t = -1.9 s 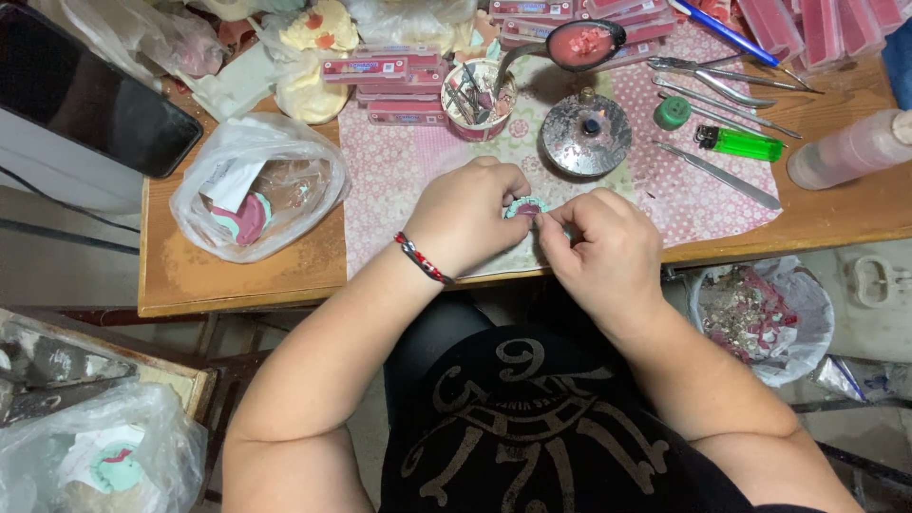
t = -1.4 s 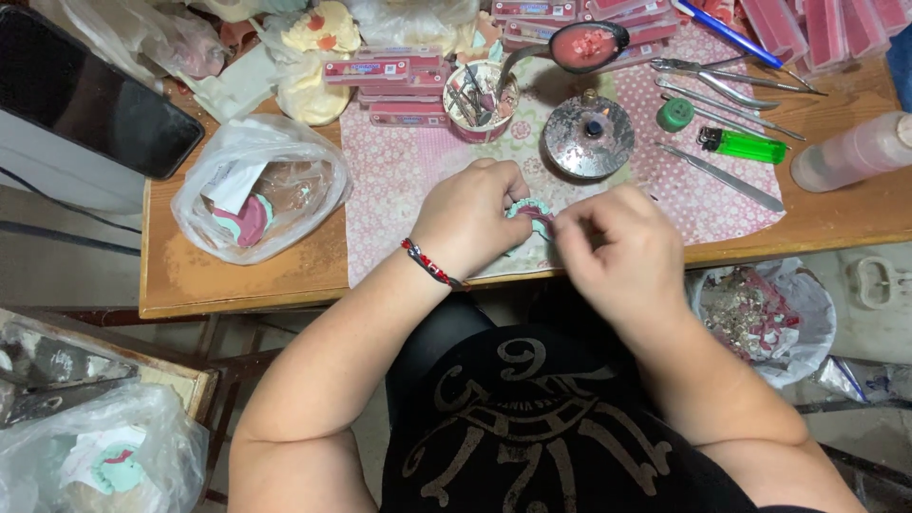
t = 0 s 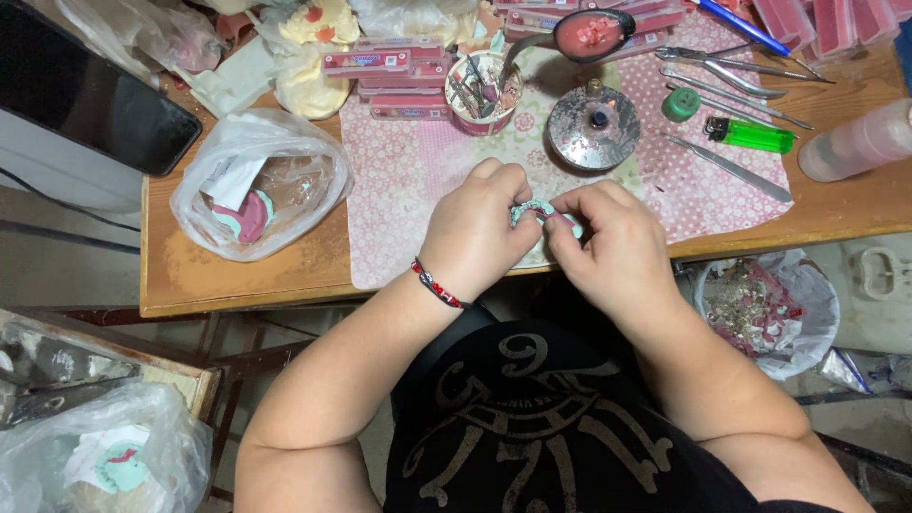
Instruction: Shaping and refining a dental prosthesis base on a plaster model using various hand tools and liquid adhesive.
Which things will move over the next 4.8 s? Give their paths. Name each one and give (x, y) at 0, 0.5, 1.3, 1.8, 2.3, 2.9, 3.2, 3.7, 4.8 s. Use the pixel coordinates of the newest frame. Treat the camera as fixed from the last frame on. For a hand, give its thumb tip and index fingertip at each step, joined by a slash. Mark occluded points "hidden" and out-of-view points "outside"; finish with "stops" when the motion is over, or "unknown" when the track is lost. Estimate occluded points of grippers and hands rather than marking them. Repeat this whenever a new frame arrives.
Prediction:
mint-green dental model with pink base: (540, 218) (541, 218) (535, 238) (532, 192) (525, 187) (520, 187) stops
left hand: (528, 215)/(520, 202) (527, 215)/(517, 203) (528, 235)/(539, 200) (527, 210)/(541, 175) (521, 209)/(537, 171) (514, 192)/(516, 136) (512, 199)/(515, 136) (525, 208)/(527, 143) (514, 209)/(525, 164)
right hand: (552, 219)/(557, 212) (547, 224)/(555, 208) (540, 212)/(547, 205) (543, 235)/(552, 207) (535, 224)/(534, 213) (534, 225)/(529, 216) (533, 224)/(527, 212) (541, 222)/(535, 220) (536, 227)/(534, 222)

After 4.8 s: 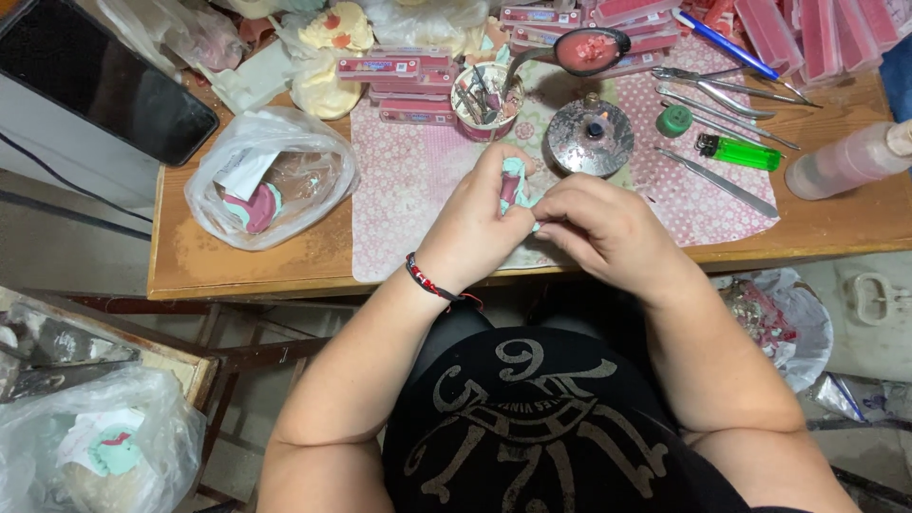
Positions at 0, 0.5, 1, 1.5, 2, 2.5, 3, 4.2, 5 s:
mint-green dental model with pink base: (519, 192) (528, 195) (555, 184) (544, 175) (551, 165) (540, 160) (535, 158) (530, 169) (558, 190)
translucent squeeze bottle torch with pink liquid: (848, 161) (848, 161) (848, 161) (868, 154) (595, 230) (589, 221) (567, 226) (765, 170) (897, 158)
left hand: (516, 210)/(528, 167) (518, 208)/(527, 157) (546, 223)/(542, 132) (547, 209)/(527, 133) (536, 191)/(522, 120) (539, 189)/(508, 114) (536, 178)/(500, 118) (534, 196)/(505, 131) (550, 183)/(540, 155)
right hand: (536, 226)/(534, 221) (542, 217)/(540, 194) (575, 201)/(598, 137) (820, 156)/(896, 140) (565, 271)/(601, 201) (557, 257)/(596, 193) (538, 259)/(572, 199) (716, 185)/(783, 149) (621, 255)/(646, 254)

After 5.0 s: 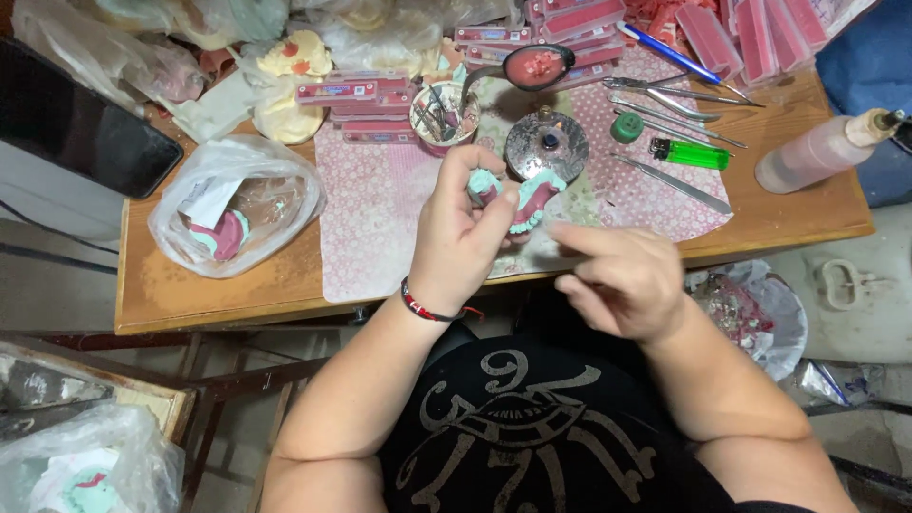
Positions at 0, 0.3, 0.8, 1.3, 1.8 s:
mint-green dental model with pink base: (519, 201) (516, 198) (517, 189) (508, 182) (506, 189)
left hand: (510, 195)/(499, 168) (499, 199)/(494, 169) (500, 186)/(499, 167) (488, 183)/(488, 166) (484, 178)/(484, 168)
right hand: (581, 261)/(604, 259) (524, 253)/(551, 250) (521, 244)/(552, 243) (526, 230)/(549, 234) (533, 241)/(539, 225)

